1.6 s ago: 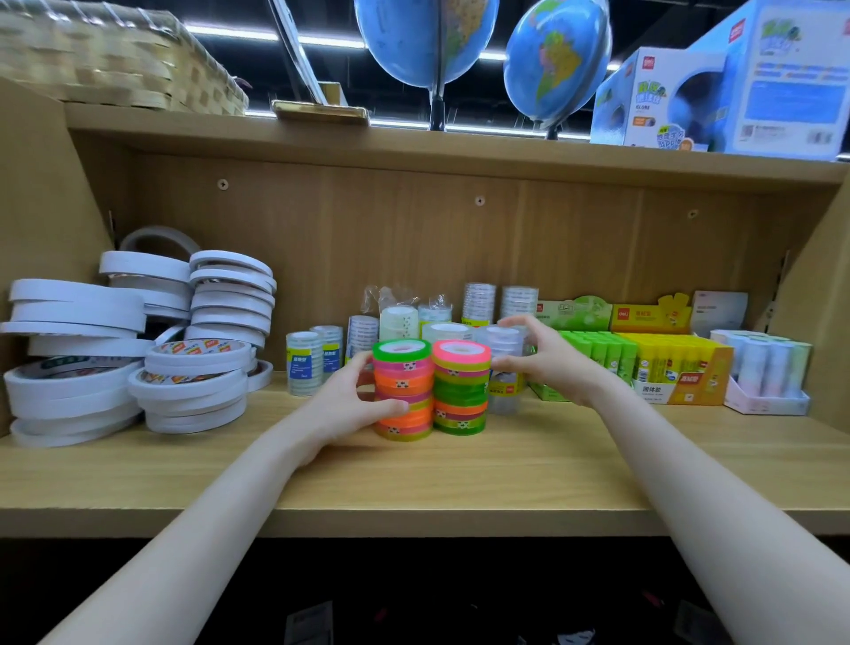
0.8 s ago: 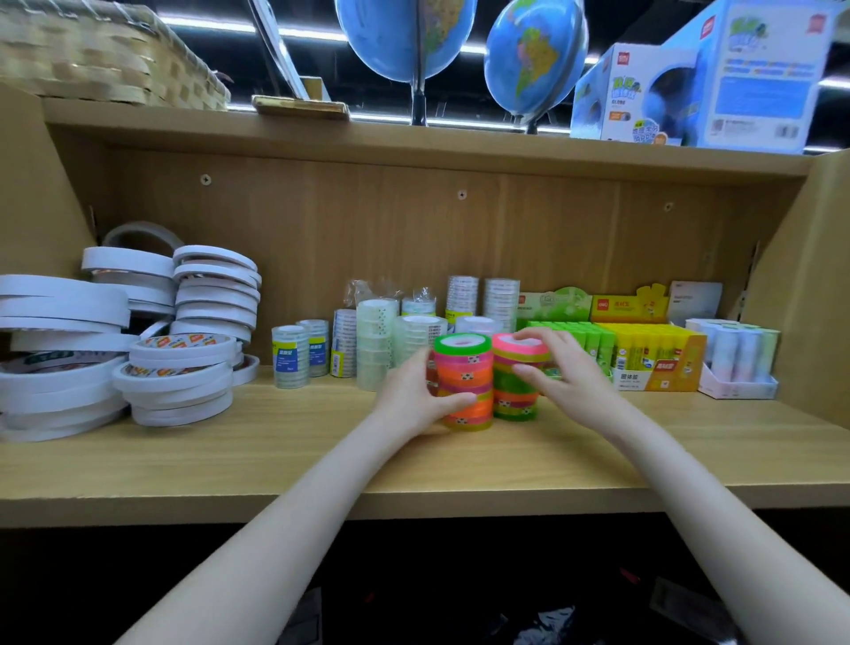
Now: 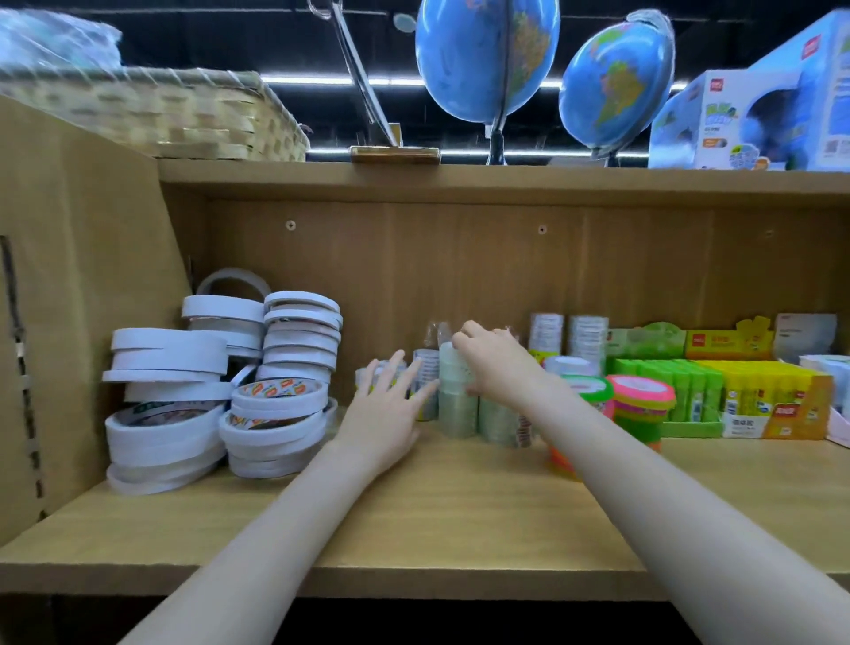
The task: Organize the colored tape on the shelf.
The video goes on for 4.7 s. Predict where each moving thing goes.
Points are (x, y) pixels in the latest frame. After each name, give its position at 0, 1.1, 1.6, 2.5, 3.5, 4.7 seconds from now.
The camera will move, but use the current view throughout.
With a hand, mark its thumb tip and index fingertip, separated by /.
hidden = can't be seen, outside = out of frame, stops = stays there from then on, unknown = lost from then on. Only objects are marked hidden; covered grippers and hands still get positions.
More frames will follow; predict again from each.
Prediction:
tall greenish clear tape stack: (458, 390) (424, 385) (465, 373) stops
small clear tape pack with blue and yellow label: (356, 392) (356, 392) (356, 392) (378, 396) (432, 408) hidden
small clear tape pack with blue and yellow label: (374, 381) (374, 381) (374, 381) (374, 381) (370, 382) (362, 394)
left hand: (411, 433)/(429, 380) (395, 438)/(349, 399) (387, 439)/(362, 400) (393, 435)/(370, 401) (413, 413)/(383, 367) (392, 443)/(369, 402)
right hand: (467, 383)/(456, 344) (432, 379)/(423, 331) (382, 367)/(362, 359) (400, 374)/(377, 361) (425, 415)/(420, 370) (388, 380)/(379, 342)

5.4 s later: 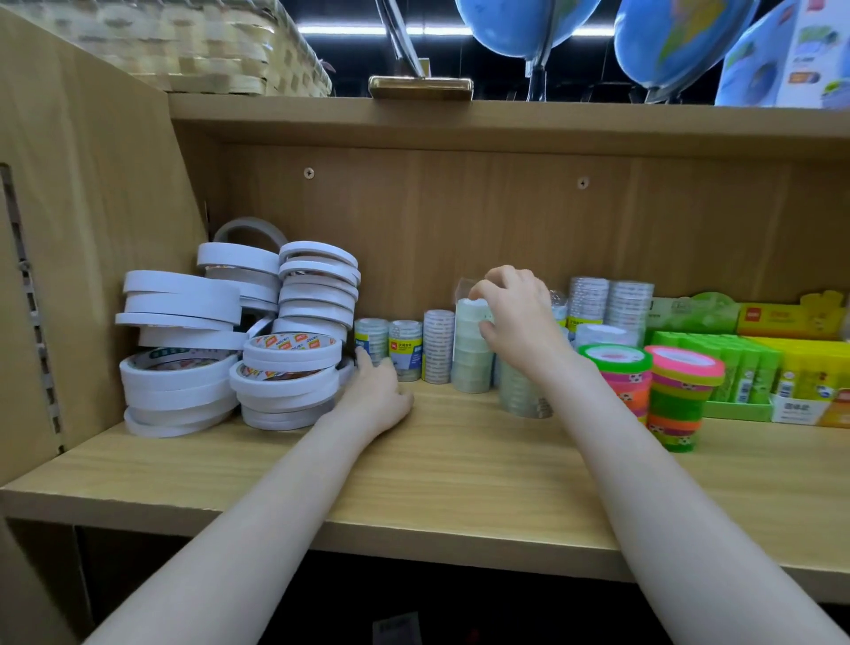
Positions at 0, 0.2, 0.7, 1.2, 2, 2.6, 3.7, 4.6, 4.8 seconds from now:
green-topped neon tape stack: (620, 382) (620, 382) (620, 382) (620, 382) (616, 399) (569, 389) (619, 410) stops
wide clear tape stack with barcode: (523, 386) (523, 386) (523, 386) (523, 386) (538, 367) (465, 369) (474, 372) (460, 363) (460, 364)
wide clear tape stack with blue and yellow label: (602, 338) (602, 338) (602, 338) (602, 338) (602, 338) (602, 338) (595, 347) (517, 364) (519, 364)
left hand: (408, 390)/(389, 365) (452, 387)/(462, 337) (481, 389)/(485, 357) (445, 385)/(447, 351) (558, 385)/(503, 324) (484, 384)/(446, 329) (493, 387)/(450, 331) (476, 392)/(437, 321) (477, 390)/(428, 316)
right hand: (495, 313)/(477, 289) (537, 314)/(528, 290) (581, 324)/(573, 331) (570, 303)/(550, 303) (620, 364)/(601, 328) (563, 388)/(564, 336) (567, 324)/(577, 299) (539, 344)/(520, 320) (540, 339)/(525, 310)

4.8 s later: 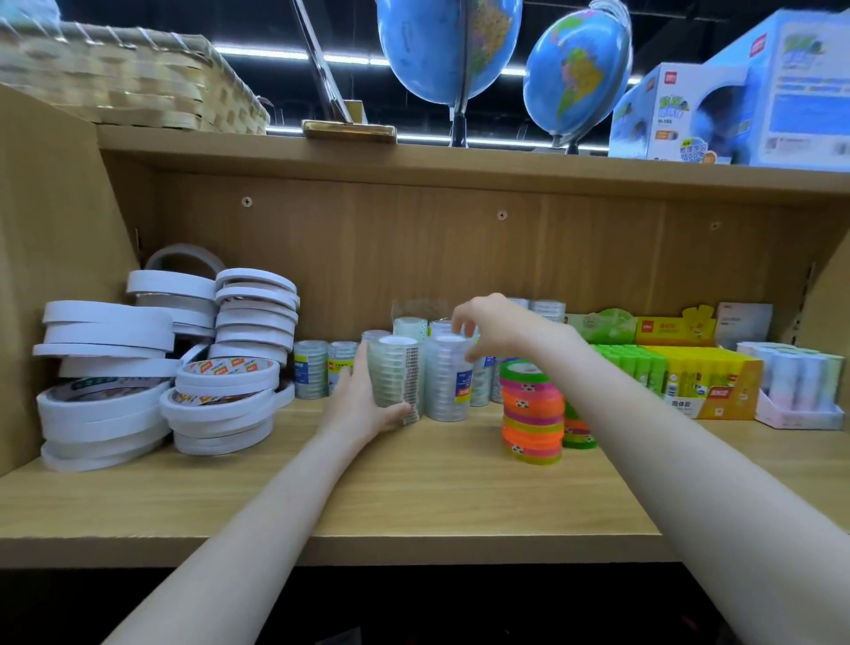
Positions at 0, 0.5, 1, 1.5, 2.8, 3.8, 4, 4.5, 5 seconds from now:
green-topped neon tape stack: (531, 414) (534, 410) (503, 389) (504, 390) (503, 391) (505, 382) stops
pink-topped neon tape stack: (578, 426) (578, 426) (567, 393) (568, 394) (570, 398) (550, 383) stops
left hand: (412, 404)/(365, 336) (564, 443)/(521, 339) (523, 412)/(474, 334) (518, 373)/(483, 336) (505, 419)/(476, 364) (498, 398)/(489, 345) (502, 396)/(488, 347) (512, 419)/(508, 403) (510, 420)/(494, 392)
right hand: (466, 355)/(454, 329) (583, 399)/(564, 350) (540, 375)/(565, 329) (546, 368)/(559, 339) (559, 403)/(565, 345) (552, 359)/(571, 336) (552, 359)/(564, 350) (547, 388)/(567, 372) (541, 416)/(563, 373)

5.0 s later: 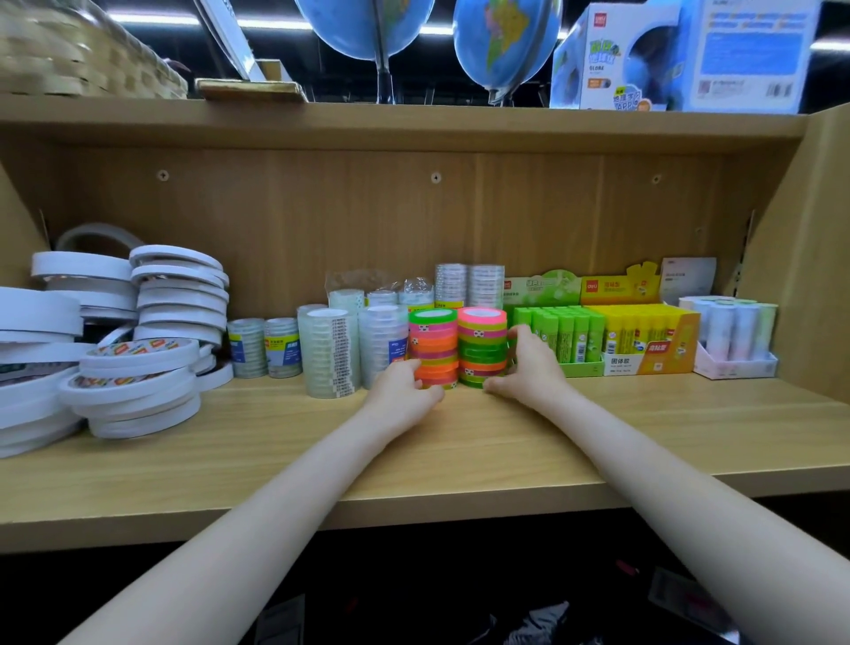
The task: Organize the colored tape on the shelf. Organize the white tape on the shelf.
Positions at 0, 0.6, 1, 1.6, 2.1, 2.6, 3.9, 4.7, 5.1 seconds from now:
wide clear tape stack with barcode: (331, 352) (331, 352) (327, 350) (332, 352) (295, 351) stops
white tape roll with orange printed core: (139, 356) (139, 356) (139, 356) (139, 356) (139, 356) (153, 355) (200, 317) (273, 422) (273, 422)
pair of wide white tape rolls: (39, 313) (39, 313) (39, 313) (39, 313) (39, 313) (39, 313) (70, 312) (121, 260) (161, 324)
thin white tape roll: (35, 338) (35, 338) (35, 338) (35, 338) (35, 338) (35, 338) hidden (89, 288) (139, 353)
left hand: (440, 386)/(429, 359) (388, 367)/(385, 330) (338, 372)/(318, 309) (334, 364)/(320, 308) (213, 401)/(220, 334) (78, 417)/(66, 380) outside (79, 290)/(63, 230) (116, 353)/(120, 324)
right hand: (479, 382)/(503, 338) (471, 360)/(487, 293) (423, 324)/(428, 308) (421, 354)/(430, 305) (376, 364)/(386, 307) (151, 366)/(140, 358) (180, 341)/(181, 333) (187, 332)/(182, 322) (163, 351)/(165, 326)

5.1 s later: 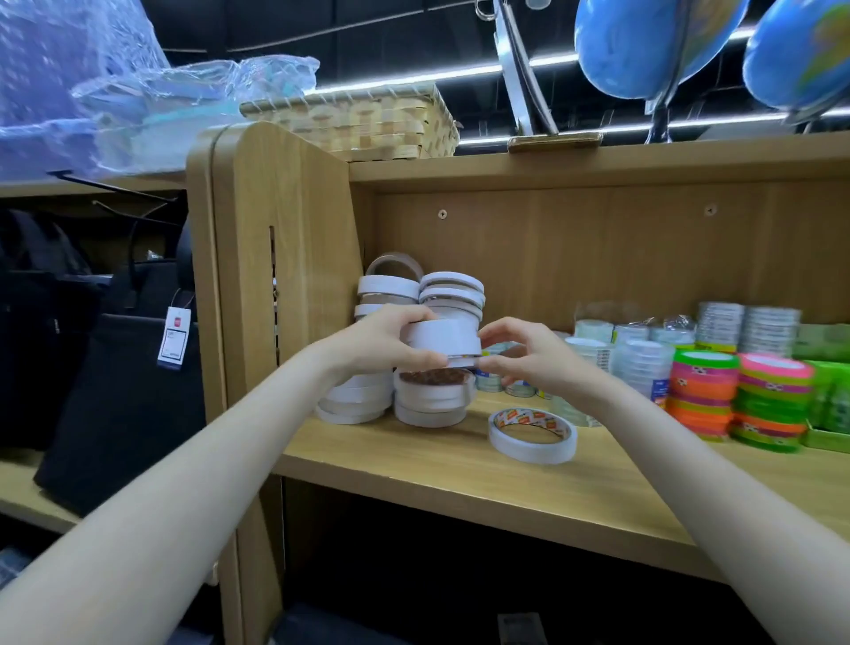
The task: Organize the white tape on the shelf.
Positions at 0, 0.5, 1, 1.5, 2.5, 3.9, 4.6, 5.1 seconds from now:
pair of wide white tape rolls: (442, 336) (397, 324) (422, 349) (434, 360) (435, 359) (358, 335) stops
thin white tape roll: (454, 360) (434, 375) (540, 417) stops
pair of white tape rolls: (433, 390) (433, 390) (433, 390) (433, 390) (433, 390) (433, 390) (428, 368) (474, 366)
left hand: (453, 359)/(450, 336) (410, 342)/(402, 313) (429, 369)/(428, 331) (432, 383)/(426, 332) (362, 371)/(358, 359) (351, 396)/(308, 334) (389, 417)/(392, 390) (407, 407)/(419, 377)
right hand: (472, 361)/(471, 341) (455, 403)/(449, 383) (559, 438)/(557, 432) (461, 377)/(444, 340) (444, 377)/(441, 359) (377, 320)/(382, 306) (440, 378)/(462, 373) (494, 390)/(506, 384)

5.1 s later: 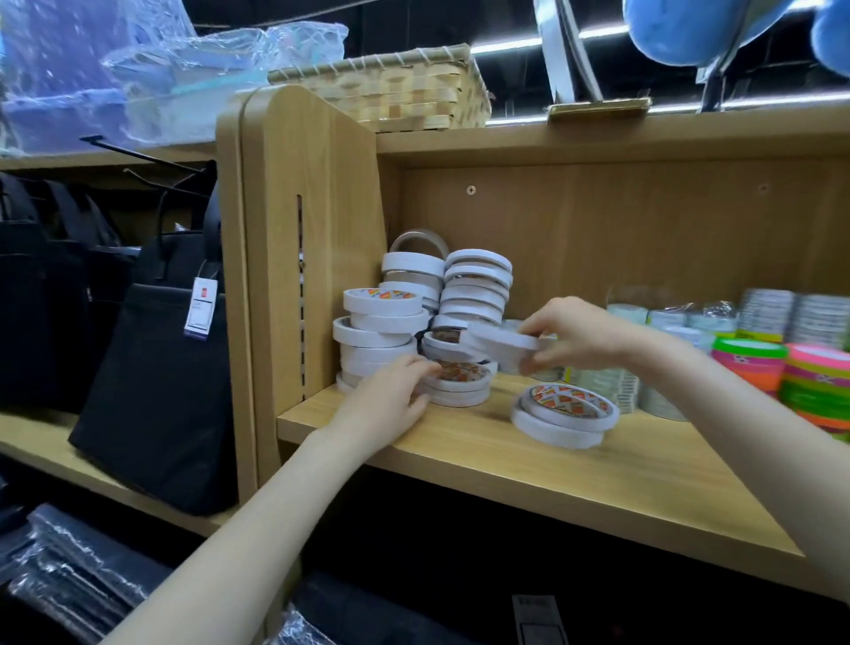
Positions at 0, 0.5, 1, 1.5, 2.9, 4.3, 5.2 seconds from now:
white tape roll with orange printed core: (556, 426) (556, 426) (568, 434) (493, 355) (584, 367) stops
thin white tape roll: (570, 404) (570, 404) (581, 411) (509, 337) (590, 349) stops
pair of white tape rolls: (502, 346) (485, 364) (490, 372) (483, 380) (572, 392) stops
pair of white tape rolls: (456, 384) (474, 402) (481, 408) (480, 410) (559, 422) stops
bunch of thin white tape rolls: (478, 265) (478, 265) (478, 265) (478, 265) (479, 254) (471, 406) (457, 400)
small stack of white tape rolls: (474, 295) (474, 295) (474, 295) (474, 295) (474, 295) (471, 297) (463, 327)
left hand: (430, 386)/(444, 356) (470, 412)/(450, 359) (489, 395)/(463, 346) (480, 398)/(445, 346) (405, 329)/(403, 301) (453, 403)/(456, 408) (435, 402)/(424, 365)
right hand: (522, 371)/(535, 365) (504, 384)/(514, 369) (607, 446)/(602, 444) (518, 363)/(507, 344) (484, 270)/(493, 271) (476, 294)/(474, 286) (489, 341)/(482, 336)

